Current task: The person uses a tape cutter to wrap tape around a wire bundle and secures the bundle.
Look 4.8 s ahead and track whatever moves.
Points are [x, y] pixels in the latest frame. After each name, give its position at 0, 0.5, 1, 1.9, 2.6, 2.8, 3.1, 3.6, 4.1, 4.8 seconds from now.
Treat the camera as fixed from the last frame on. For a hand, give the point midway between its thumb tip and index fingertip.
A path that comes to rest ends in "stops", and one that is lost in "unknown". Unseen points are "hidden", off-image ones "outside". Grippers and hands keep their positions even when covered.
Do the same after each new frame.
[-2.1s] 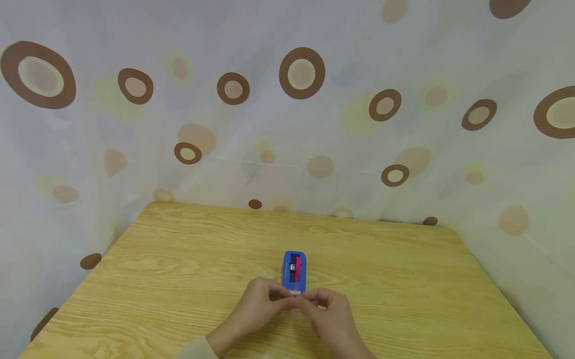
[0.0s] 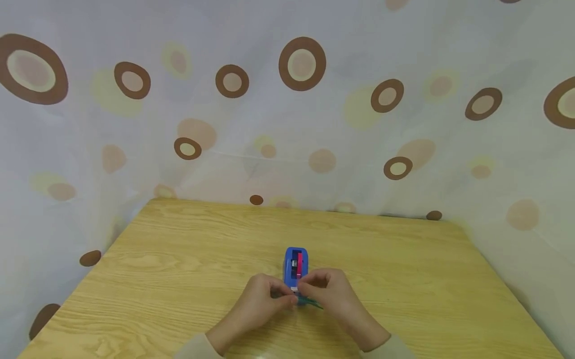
right hand: [303, 279] [303, 284] [300, 291] stops

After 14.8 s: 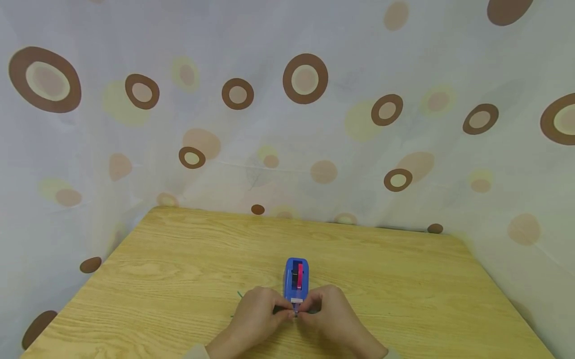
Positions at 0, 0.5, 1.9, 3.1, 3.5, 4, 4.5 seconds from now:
left hand: [301, 307] [303, 308] [302, 303] [302, 287] [304, 292] stops

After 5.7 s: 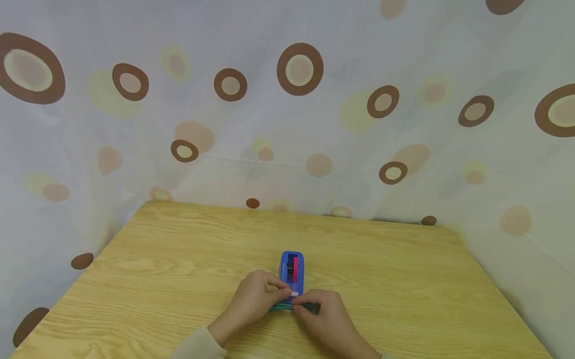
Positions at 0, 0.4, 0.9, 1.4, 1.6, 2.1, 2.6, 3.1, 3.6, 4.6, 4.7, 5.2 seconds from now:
green wire bundle: [289, 306] [290, 306] [289, 306] [290, 308] [287, 313] [289, 307] [289, 305] [291, 298] [291, 290] stops
right hand: [298, 301] [298, 300] [299, 301] [298, 303] [296, 307] [298, 302] [299, 297] [301, 295] [300, 290] stops

